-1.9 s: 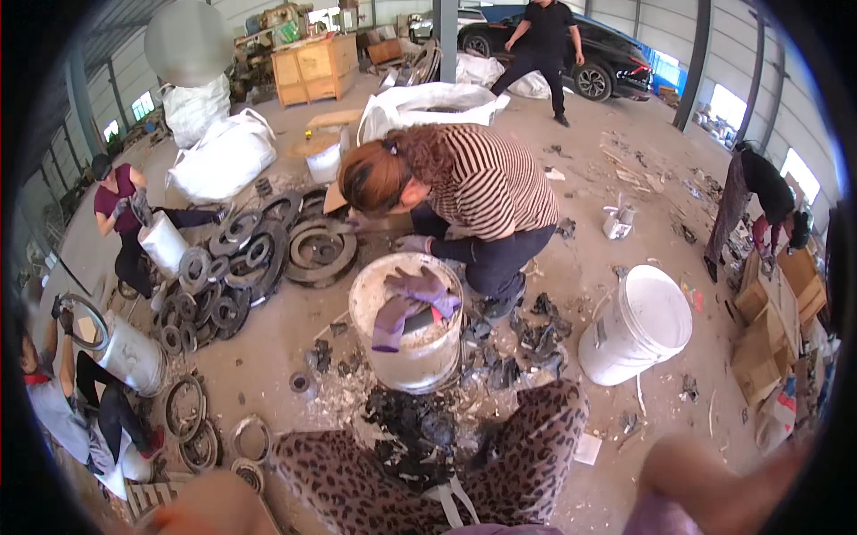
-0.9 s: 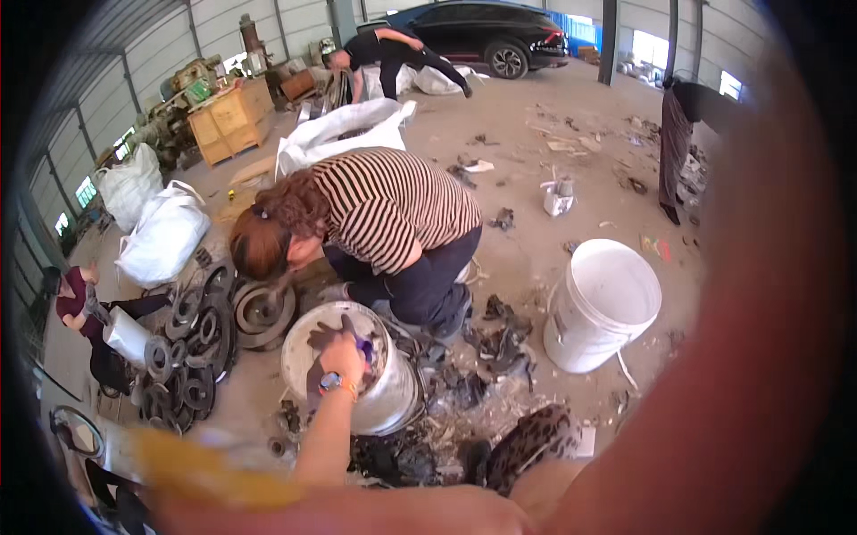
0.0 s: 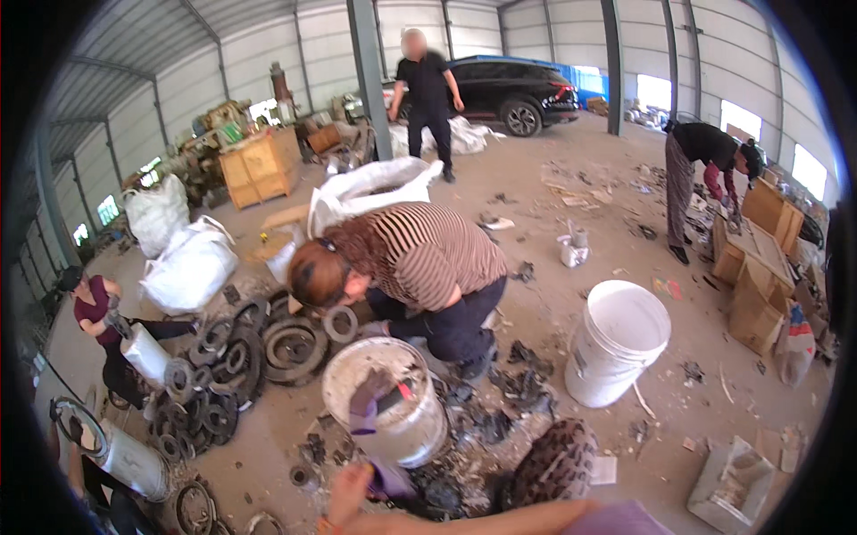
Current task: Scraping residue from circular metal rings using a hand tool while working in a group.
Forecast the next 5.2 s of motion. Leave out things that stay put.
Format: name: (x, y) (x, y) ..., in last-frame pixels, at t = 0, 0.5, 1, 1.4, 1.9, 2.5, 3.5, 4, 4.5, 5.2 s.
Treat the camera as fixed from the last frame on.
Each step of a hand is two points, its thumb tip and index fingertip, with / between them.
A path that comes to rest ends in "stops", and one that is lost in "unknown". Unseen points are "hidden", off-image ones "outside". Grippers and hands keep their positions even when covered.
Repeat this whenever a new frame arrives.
left hand: (370, 462)/(374, 470) (440, 501)/(440, 506) (478, 500)/(468, 509) (470, 522)/(466, 527) (488, 524)/(474, 532) (443, 518)/(445, 528) (440, 512)/(443, 499) (416, 496)/(415, 486) (396, 477)/(411, 464) (346, 474)/(360, 457)
right hand: outside (437, 517)/(430, 521) (430, 473)/(420, 474) (452, 459)/(426, 462) (478, 437)/(447, 441) (370, 414)/(370, 403) (429, 503)/(424, 493) (425, 497)/(423, 489) (423, 526)/(433, 522) outside/(429, 532)

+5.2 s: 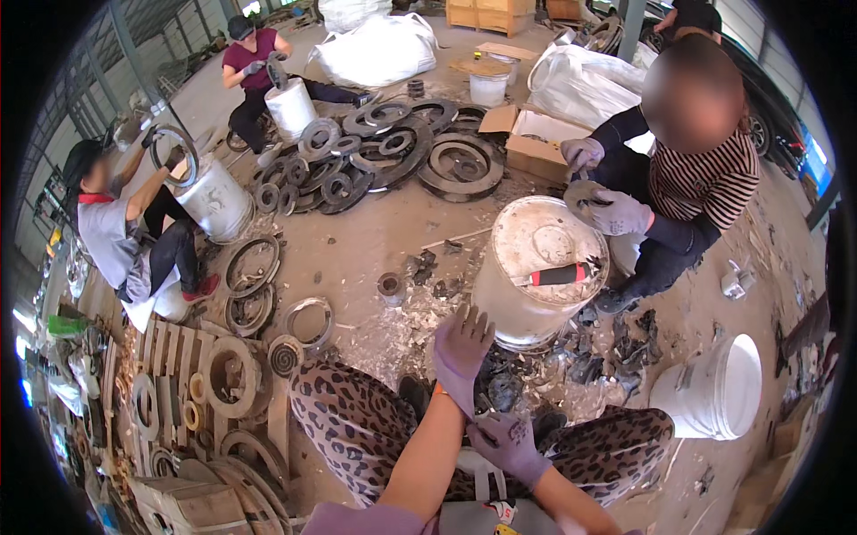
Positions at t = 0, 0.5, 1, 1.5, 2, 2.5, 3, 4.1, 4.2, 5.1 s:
red and black utility knife: (557, 276) (557, 276) (557, 276) (557, 276) (557, 276) (557, 276) (557, 276) (557, 276) (566, 273) (568, 292)
dark metal ring: (337, 187) (337, 187) (337, 187) (337, 187) (337, 187) (333, 178) (326, 190) (444, 211) (460, 219) (548, 247)
left hand: (442, 317)/(465, 308) (456, 288)/(474, 281) (283, 364)/(297, 356) (329, 348)/(335, 347) (337, 237)/(319, 239) (323, 186)/(312, 184) (304, 204)/(304, 195) (375, 216)/(382, 214) (402, 229)/(406, 220) (558, 231)/(541, 215)
right hand: (470, 432)/(482, 434) (493, 418)/(495, 418) (583, 383)/(576, 371) (419, 302)/(421, 300) (422, 323)/(427, 327) (418, 376)/(420, 389) (443, 374)/(451, 379) (497, 319)/(496, 310) (541, 298)/(539, 283) (563, 289)/(573, 290)

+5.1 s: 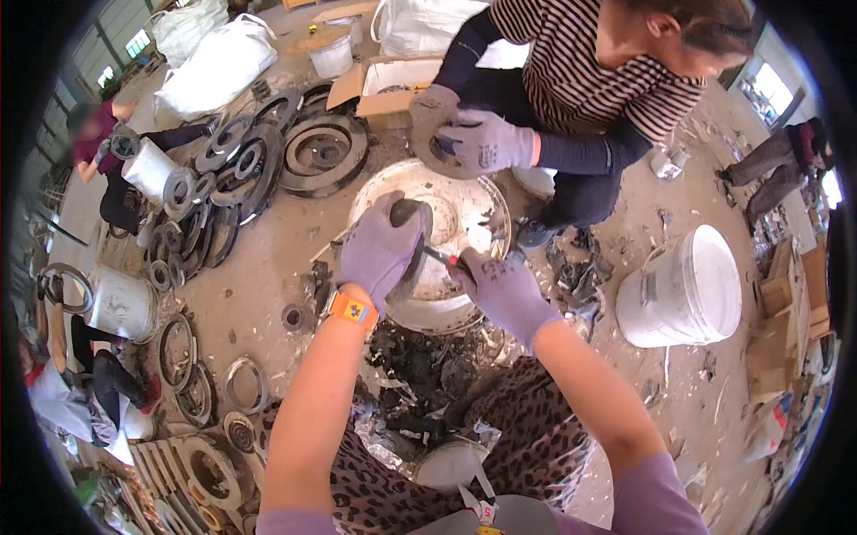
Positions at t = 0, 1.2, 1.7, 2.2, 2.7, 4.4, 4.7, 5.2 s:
red and black utility knife: (469, 270) (463, 252) (461, 311) (465, 295) (474, 294) (507, 349) stops
dark metal ring: (408, 245) (418, 241) (421, 244) (420, 231) (444, 216) (366, 242) stops
left hand: (420, 211)/(396, 194) (437, 198)/(415, 188) (438, 202)/(415, 190) (435, 181)/(433, 181) (451, 174)/(449, 177) (314, 208)/(338, 203) stops
right hand: (459, 272)/(474, 266) (450, 254)/(468, 249) (432, 275)/(436, 301) (434, 265)/(449, 294) (441, 266)/(456, 292) (502, 314)/(486, 347) stops

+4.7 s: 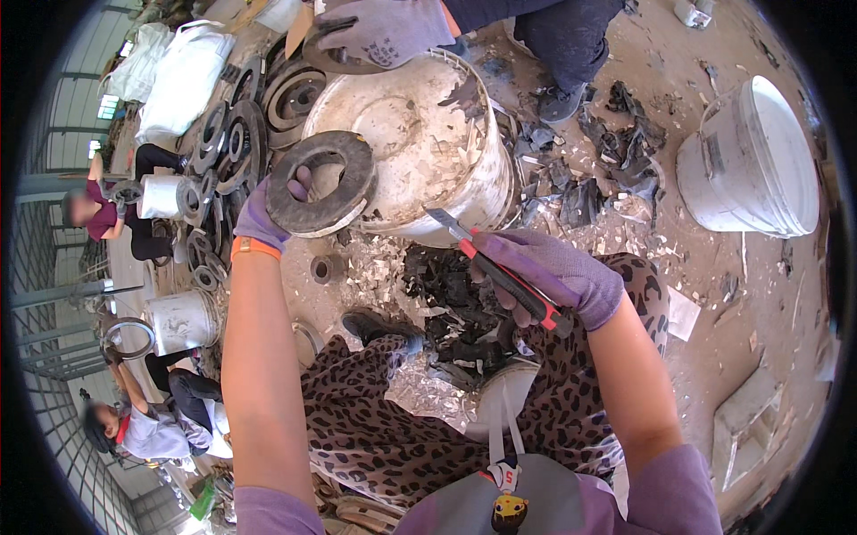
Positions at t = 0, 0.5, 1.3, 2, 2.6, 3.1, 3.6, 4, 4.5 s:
red and black utility knife: (506, 278) (506, 281) (474, 171) (442, 191) (456, 184) (444, 190) (445, 250) (434, 186) (447, 159)
dark metal ring: (320, 183) (322, 184) (343, 164) (369, 168) (374, 147) (372, 150) (369, 161) (361, 157) (394, 148)
left hand: (278, 169)/(297, 156) (277, 168)/(296, 154) (319, 98)/(327, 100) (366, 108)/(364, 104) (370, 103)/(364, 91) (366, 114)/(357, 96) (352, 151)/(342, 127) (353, 160)/(308, 121) (396, 123)/(369, 93)
right hand: (485, 234)/(480, 269) (483, 234)/(483, 276) (464, 187)/(484, 173) (433, 205)/(460, 199) (445, 192)/(471, 183) (439, 202)/(447, 185) (402, 202)/(426, 242) (427, 197)/(445, 181) (476, 185)/(479, 165)

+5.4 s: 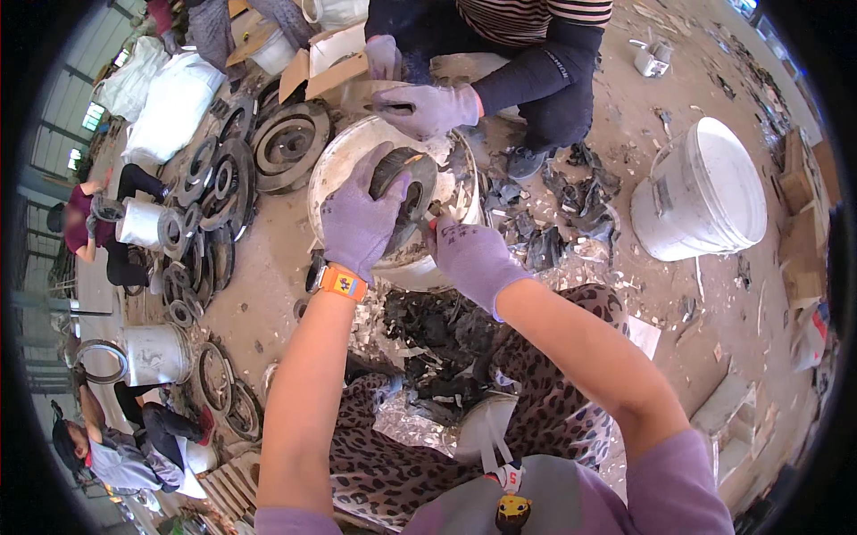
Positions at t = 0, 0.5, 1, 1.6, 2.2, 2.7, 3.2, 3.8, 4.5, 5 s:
red and black utility knife: (437, 227) (440, 226) (442, 228) (432, 286) (448, 215) (445, 270) (452, 250) (435, 263) (429, 230) (430, 233)
dark metal ring: (403, 201) (403, 201) (397, 204) (394, 206) (411, 199) (404, 206) (397, 212) (395, 216) (391, 199) (392, 212)
left hand: (406, 179)/(384, 149) (404, 180)/(385, 151) (396, 190)/(377, 159) (387, 194)/(371, 161) (427, 169)/(395, 159) (413, 174)/(386, 158) (400, 189)/(377, 168) (398, 196)/(372, 171) (372, 210)/(340, 183) (399, 191)/(377, 168)
right hand: (441, 245)/(450, 231) (462, 252)/(461, 235) (452, 259)/(444, 231) (414, 260)/(420, 265) (451, 231)/(463, 219) (417, 250)/(433, 247) (440, 253)/(446, 238) (435, 260)/(439, 245) (435, 236)/(440, 223) (452, 257)/(446, 234)

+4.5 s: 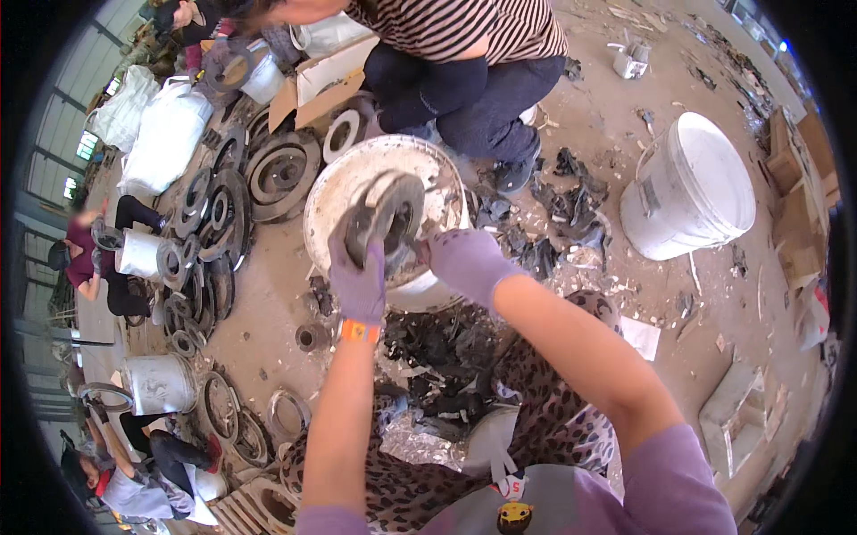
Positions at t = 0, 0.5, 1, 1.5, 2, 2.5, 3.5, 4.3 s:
red and black utility knife: (426, 250) (427, 252) (433, 315) (455, 308) (413, 213) (401, 239) stops
dark metal ring: (387, 222) (389, 235) (384, 242) (365, 249) (338, 293) (352, 305) (379, 284) (348, 286)
left hand: (370, 234)/(339, 210) (394, 214)/(372, 194) (376, 229)/(355, 209) (354, 241)/(333, 222) (314, 303)/(311, 291) (361, 330)/(373, 306) (349, 273)/(375, 246) (318, 264)/(336, 259)
right hand: (432, 255)/(436, 242) (449, 274)/(442, 252) (394, 287)/(404, 291) (414, 258)/(427, 289) (413, 212)/(411, 186) (331, 336)/(323, 308) (346, 294)/(365, 276) (365, 304)/(359, 282)

